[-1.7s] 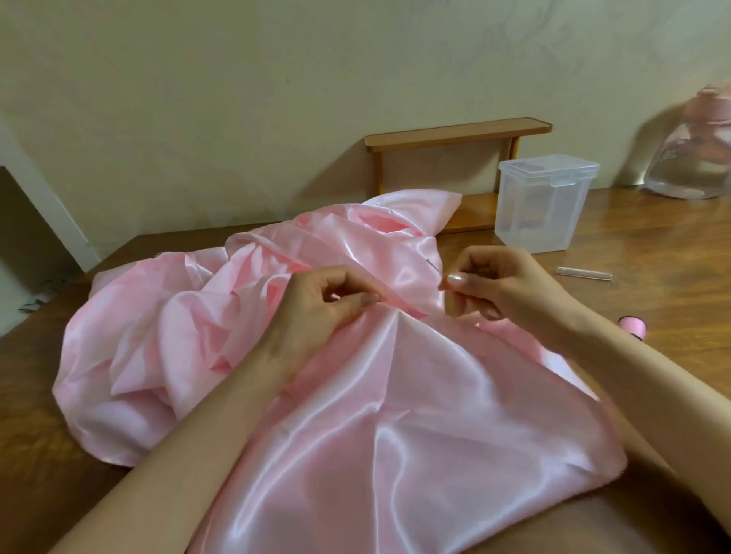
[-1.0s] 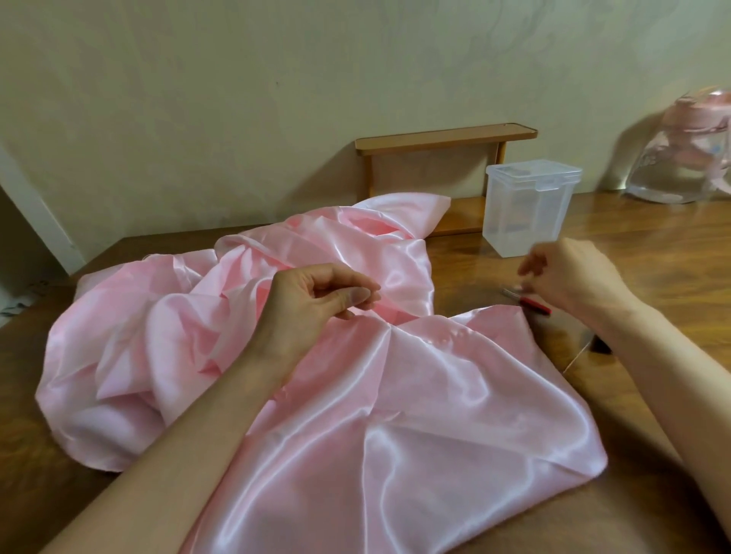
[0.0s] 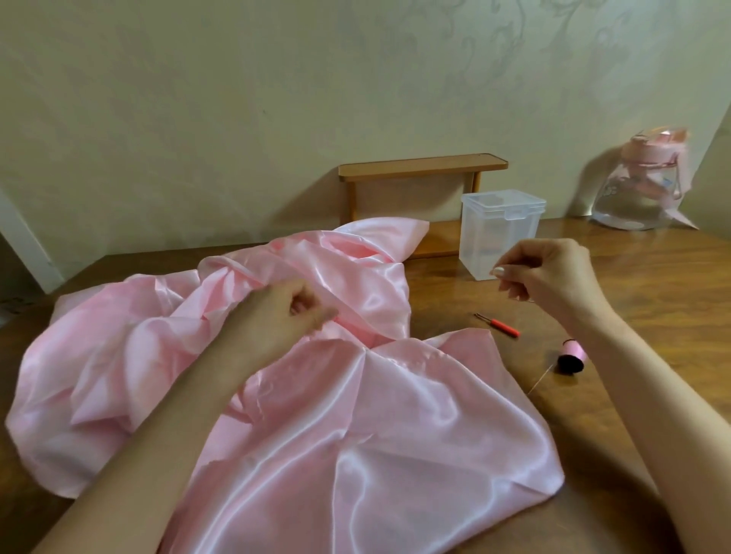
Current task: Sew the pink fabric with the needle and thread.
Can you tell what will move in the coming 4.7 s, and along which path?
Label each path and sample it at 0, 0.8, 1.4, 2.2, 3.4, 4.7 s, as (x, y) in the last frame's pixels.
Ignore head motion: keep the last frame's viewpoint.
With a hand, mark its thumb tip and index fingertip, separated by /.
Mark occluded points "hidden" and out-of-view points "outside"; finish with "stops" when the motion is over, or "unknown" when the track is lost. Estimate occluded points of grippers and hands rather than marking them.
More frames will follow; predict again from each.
left hand: (342, 310)/(323, 316) (332, 282)/(324, 290) (340, 343)/(314, 332) (315, 312)/(279, 322) (299, 273)/(278, 295) (292, 274)/(292, 294)
right hand: (500, 268)/(497, 269) (438, 303)/(428, 297) (453, 335)/(442, 330) (428, 332)/(426, 324) (398, 308)/(394, 302) (433, 292)/(437, 295)

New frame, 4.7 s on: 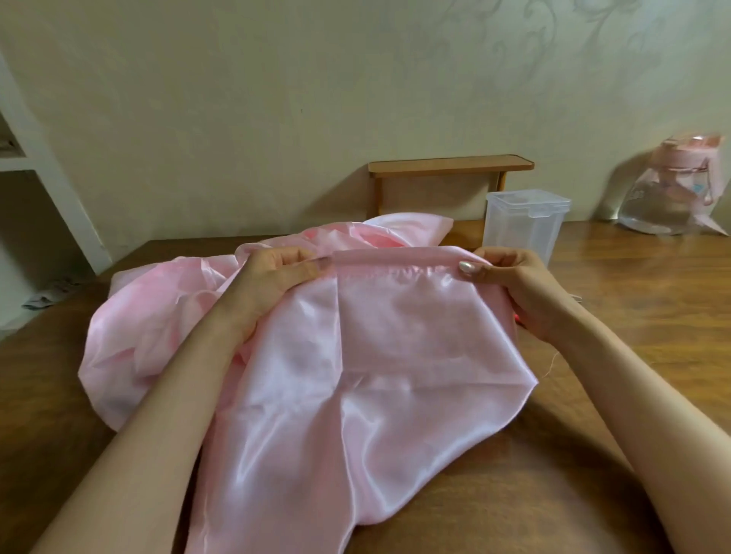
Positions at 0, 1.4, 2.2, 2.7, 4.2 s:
pink satin fabric: (314, 360) (346, 331) stops
red seam ripper: hidden (516, 319) (547, 278) (545, 250) hidden
clear seam ripper cap: (576, 297) hidden (546, 290) (532, 266) (541, 264)
needle with pink thread: hidden (505, 306) (531, 319) (534, 319) (500, 293)
left hand: (328, 257)/(326, 276) (491, 297)/(471, 309) (516, 300)/(516, 300) (510, 266)/(520, 278) (525, 272)/(527, 285)
right hand: (457, 278)/(461, 281) (517, 318)/(527, 317) (556, 291)/(553, 291) (535, 271)/(528, 269) (542, 268)/(539, 266)

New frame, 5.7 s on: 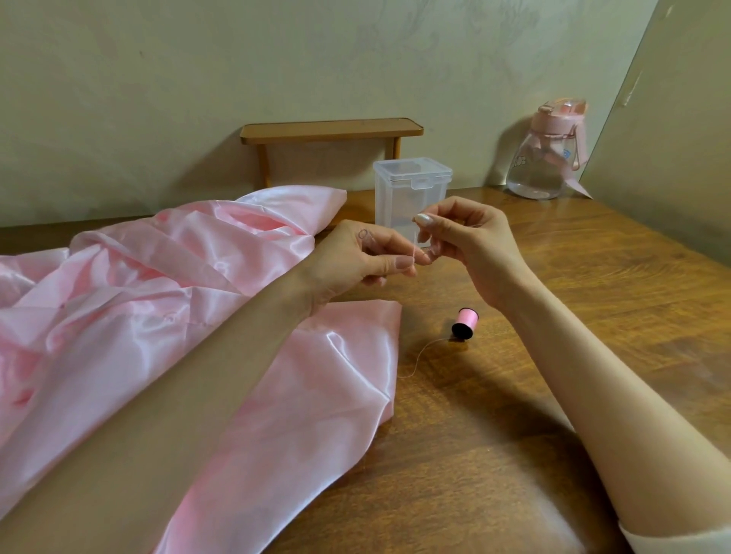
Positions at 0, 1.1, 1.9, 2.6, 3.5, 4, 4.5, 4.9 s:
red seam ripper: hidden hidden (441, 249) hidden hidden hidden hidden (420, 225)
needle with pink thread: (416, 242) (377, 246) (384, 233) (382, 228) (409, 224) (408, 225) (396, 242) (395, 235)
left hand: (410, 261)/(423, 259) (376, 237)/(378, 240) (380, 211)/(385, 210) (378, 217)/(382, 215) (388, 260)/(388, 247) (388, 266)/(392, 264) (393, 265)/(396, 264) (396, 260)/(398, 258)
right hand: (419, 222)/(419, 223) (378, 263)/(380, 259) (384, 253)/(388, 255) (384, 243)/(387, 244) (423, 210)/(423, 213) (430, 199)/(429, 201) (400, 222)/(403, 224) (405, 227)/(395, 213)

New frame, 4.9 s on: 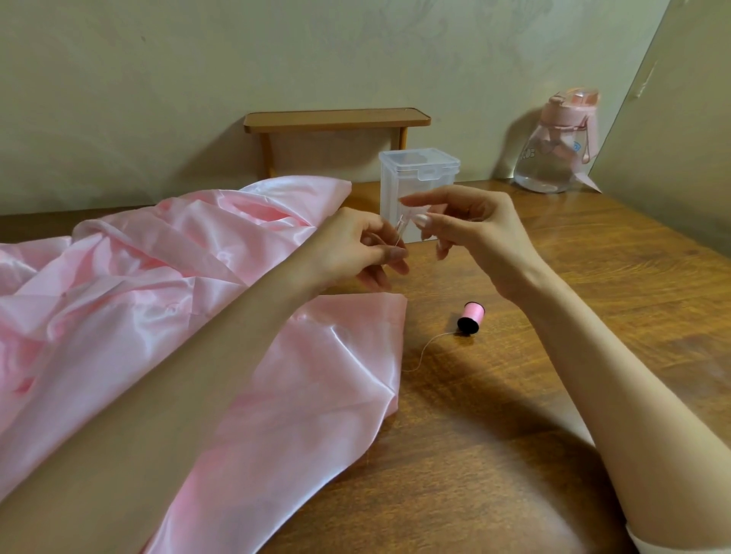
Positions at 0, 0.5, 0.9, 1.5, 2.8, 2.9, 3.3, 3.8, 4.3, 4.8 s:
red seam ripper: (427, 216) (450, 224) (441, 221) (437, 219) (431, 232) (435, 228) (428, 239) (431, 233) (444, 223) (444, 227)
clear seam ripper cap: (383, 246) (382, 244) (383, 249) (376, 264) hidden hidden hidden hidden (404, 251) (387, 264)
needle with pink thread: (401, 226) (396, 225) (404, 213) (406, 219) (407, 240) (409, 238) (408, 247) (410, 245) (411, 246) (405, 241)
left hand: (401, 252)/(403, 250) (405, 245)/(404, 245) (406, 241)/(405, 243) (404, 224)/(408, 238) (414, 253)/(408, 257) (414, 251)/(408, 256) (408, 257)/(405, 260) (413, 260)/(412, 264) (416, 255)/(415, 246) (415, 254)/(413, 243)
right hand: (412, 218)/(402, 203) (429, 227)/(416, 168) (432, 229)/(429, 225) (431, 226)/(419, 212) (433, 228)/(436, 227) (437, 222)/(441, 222) (424, 230)/(428, 232) (414, 235)/(421, 234) (436, 196)/(449, 209) (443, 194)/(449, 217)

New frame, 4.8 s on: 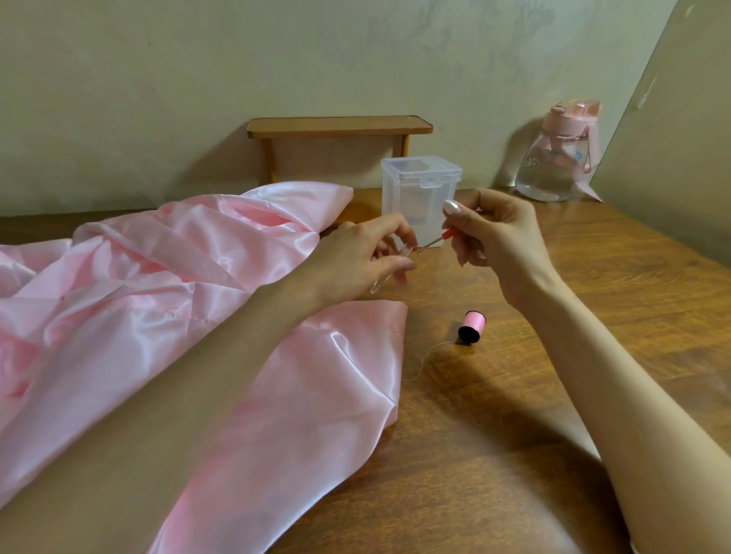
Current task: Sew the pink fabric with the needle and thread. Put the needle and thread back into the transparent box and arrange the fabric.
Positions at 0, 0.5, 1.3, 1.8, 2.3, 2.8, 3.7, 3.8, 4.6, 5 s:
red seam ripper: (445, 235) (434, 237) (461, 226) (438, 230) (437, 236) (423, 237) (415, 238) (413, 242) (413, 278) (417, 299)
clear seam ripper cap: (388, 272) (391, 273) (387, 278) (396, 263) (400, 259) (406, 245) hidden hidden (394, 286) (402, 298)
left hand: (416, 262)/(414, 251) (418, 267)/(419, 253) (418, 263)/(415, 249) (418, 265)/(412, 251) (416, 267)/(410, 253) (416, 257)/(404, 247) (419, 253)/(404, 245) (420, 256)/(403, 249) (382, 244)/(373, 240) (213, 311)/(213, 308)
right hand: (445, 203)/(451, 226) (433, 210)/(439, 229) (465, 191)/(477, 209) (438, 208)/(453, 220) (434, 214)/(452, 226) (430, 217)/(433, 227) (421, 227)/(430, 227) (418, 231)/(428, 232) (419, 281)/(416, 270) (419, 304)/(415, 297)

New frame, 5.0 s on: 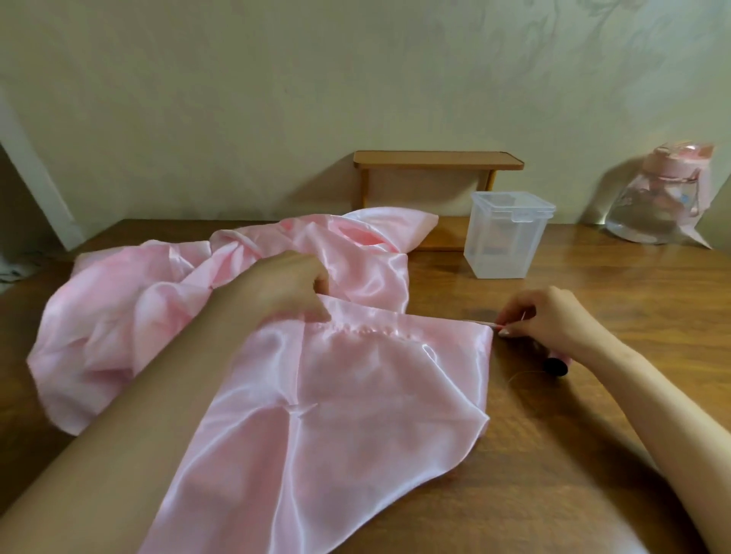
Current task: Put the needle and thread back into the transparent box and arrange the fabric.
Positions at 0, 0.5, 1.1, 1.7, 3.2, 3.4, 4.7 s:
red seam ripper: (498, 327) (507, 305) (581, 250) (523, 240) (504, 296) stops
clear seam ripper cap: (484, 323) (489, 297) (600, 242) hidden hidden hidden hidden
pink thread spool: (556, 363) (556, 363) (556, 363) (556, 363) (540, 180) (522, 226) (485, 310)
transparent lidded box: (505, 234) (510, 233) (502, 266) (500, 270) (499, 270) (505, 279) (507, 285)
left hand: (323, 313)/(323, 310) (505, 245)/(477, 180) (495, 275)/(462, 209) (507, 278)/(466, 199) (472, 189)/(468, 197) (462, 190)/(466, 191) (539, 276)/(544, 247)
right hand: (501, 332)/(499, 324) (508, 313)/(510, 305) (533, 241)/(533, 224) (511, 222)/(506, 227) (527, 199)/(536, 180) (511, 231)/(508, 222) (538, 236)/(547, 248)

